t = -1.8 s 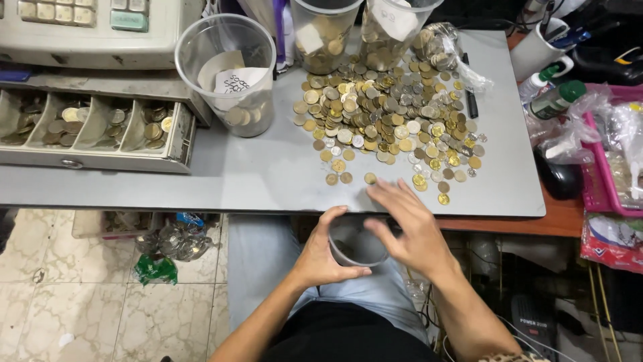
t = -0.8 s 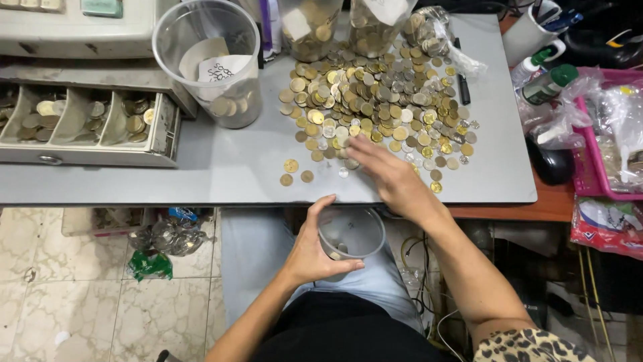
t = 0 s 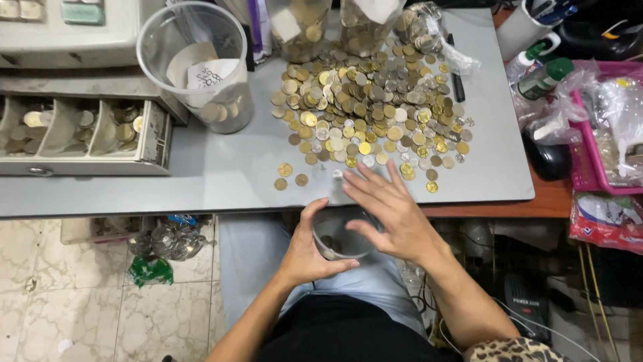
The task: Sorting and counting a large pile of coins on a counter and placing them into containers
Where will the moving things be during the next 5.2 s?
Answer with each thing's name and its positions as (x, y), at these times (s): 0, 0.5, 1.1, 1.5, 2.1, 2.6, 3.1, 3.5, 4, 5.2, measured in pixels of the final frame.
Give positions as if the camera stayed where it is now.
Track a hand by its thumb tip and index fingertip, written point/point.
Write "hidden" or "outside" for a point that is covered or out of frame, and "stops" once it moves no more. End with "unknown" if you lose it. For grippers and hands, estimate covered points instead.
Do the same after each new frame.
right hand: (342, 225)/(339, 187) (326, 205)/(328, 166) (330, 208)/(334, 169) (364, 198)/(377, 164) (355, 191)/(363, 162) (347, 215)/(349, 180) (348, 167)/(365, 126) (336, 193)/(332, 159) (329, 200)/(336, 149) (321, 193)/(336, 143)

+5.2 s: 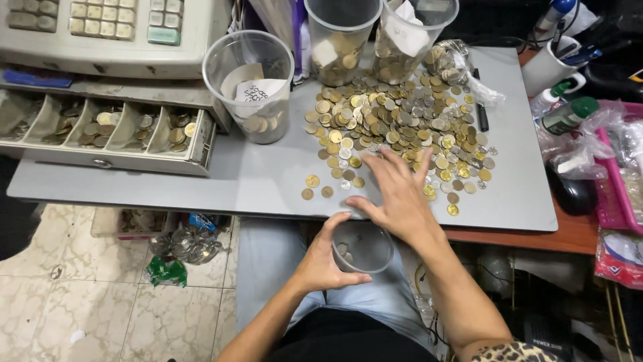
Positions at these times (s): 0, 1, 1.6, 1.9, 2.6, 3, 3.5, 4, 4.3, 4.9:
small stack of silver coins: hidden hidden hidden hidden hidden (370, 166) (384, 188) (388, 193) stops
right hand: (343, 201)/(361, 156) (357, 204)/(368, 164) (354, 201)/(365, 166) (377, 230)/(373, 216) (412, 163)/(378, 135) (378, 174)/(367, 152) (384, 197)/(413, 171) (391, 204)/(419, 177) (388, 203)/(416, 176) (384, 204)/(411, 178)

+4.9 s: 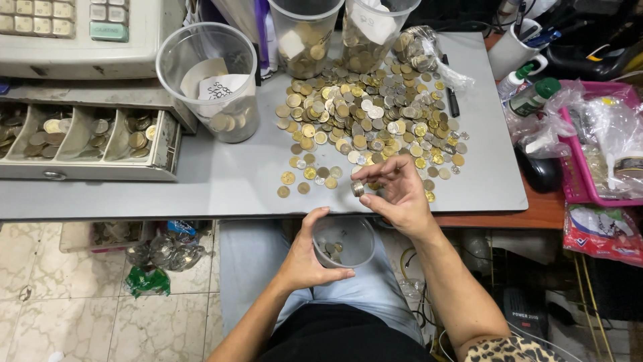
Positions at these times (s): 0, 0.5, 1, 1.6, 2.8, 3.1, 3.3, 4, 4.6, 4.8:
right hand: (360, 199)/(384, 171) (366, 210)/(361, 200) (344, 229)/(342, 204) (349, 196)/(354, 171) (353, 221)/(348, 200) (341, 201)/(346, 167) (341, 194)/(348, 160) (350, 230)/(344, 212) (358, 199)/(349, 194) (350, 244)/(345, 241)

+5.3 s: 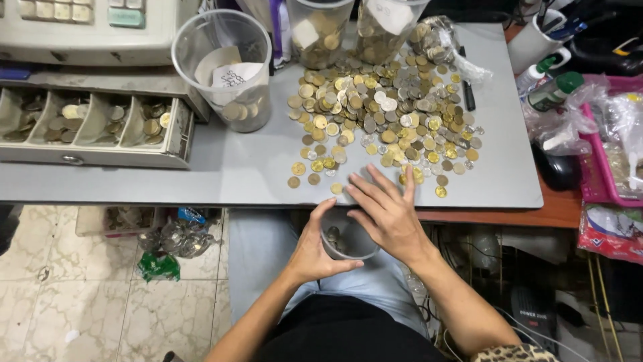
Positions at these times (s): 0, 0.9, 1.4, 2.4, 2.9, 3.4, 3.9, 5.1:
small clear plastic cup: (349, 234) (343, 231) (343, 232) (342, 232) (341, 233) (348, 234) (350, 238) (365, 237)
large pile of mixed coins: (380, 108) (380, 108) (379, 109) (373, 109) (366, 112) (364, 110) (356, 107) (357, 115)
left hand: (359, 267)/(332, 197) (352, 261)/(321, 203) (354, 261)/(322, 202) (351, 261)/(320, 203) (350, 263)/(321, 204) (358, 264)/(325, 203) (359, 269)/(330, 205) (371, 270)/(350, 200)
right hand: (347, 211)/(345, 187) (494, 174)/(503, 153) (362, 194)/(356, 138) (352, 144)/(355, 101) (359, 143)/(350, 92) (357, 164)/(352, 116) (371, 108)/(377, 59) (390, 263)/(376, 227)

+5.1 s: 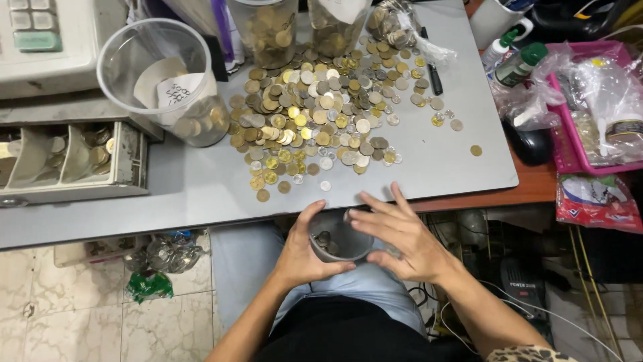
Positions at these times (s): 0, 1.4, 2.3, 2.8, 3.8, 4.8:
right hand: (365, 262)/(349, 225) (348, 247)/(344, 198) (355, 203)/(368, 164) (342, 215)/(353, 171) (387, 208)/(399, 172) (386, 192)/(405, 145)

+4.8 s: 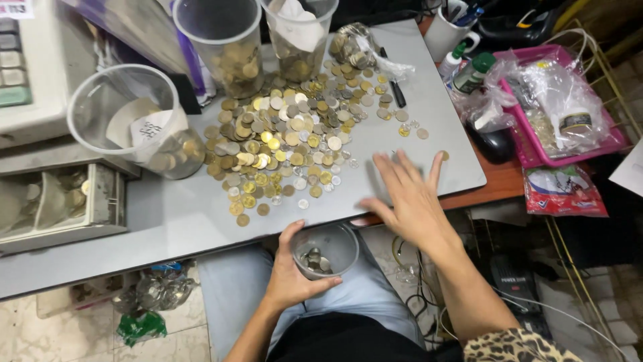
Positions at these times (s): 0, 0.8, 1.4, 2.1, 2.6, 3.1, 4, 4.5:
right hand: (361, 204)/(374, 157) (352, 235)/(347, 185) (343, 226)/(344, 163) (328, 217)/(341, 159) (329, 250)/(326, 198) (322, 219)/(323, 161) (335, 275)/(324, 230) (342, 184)/(337, 154)

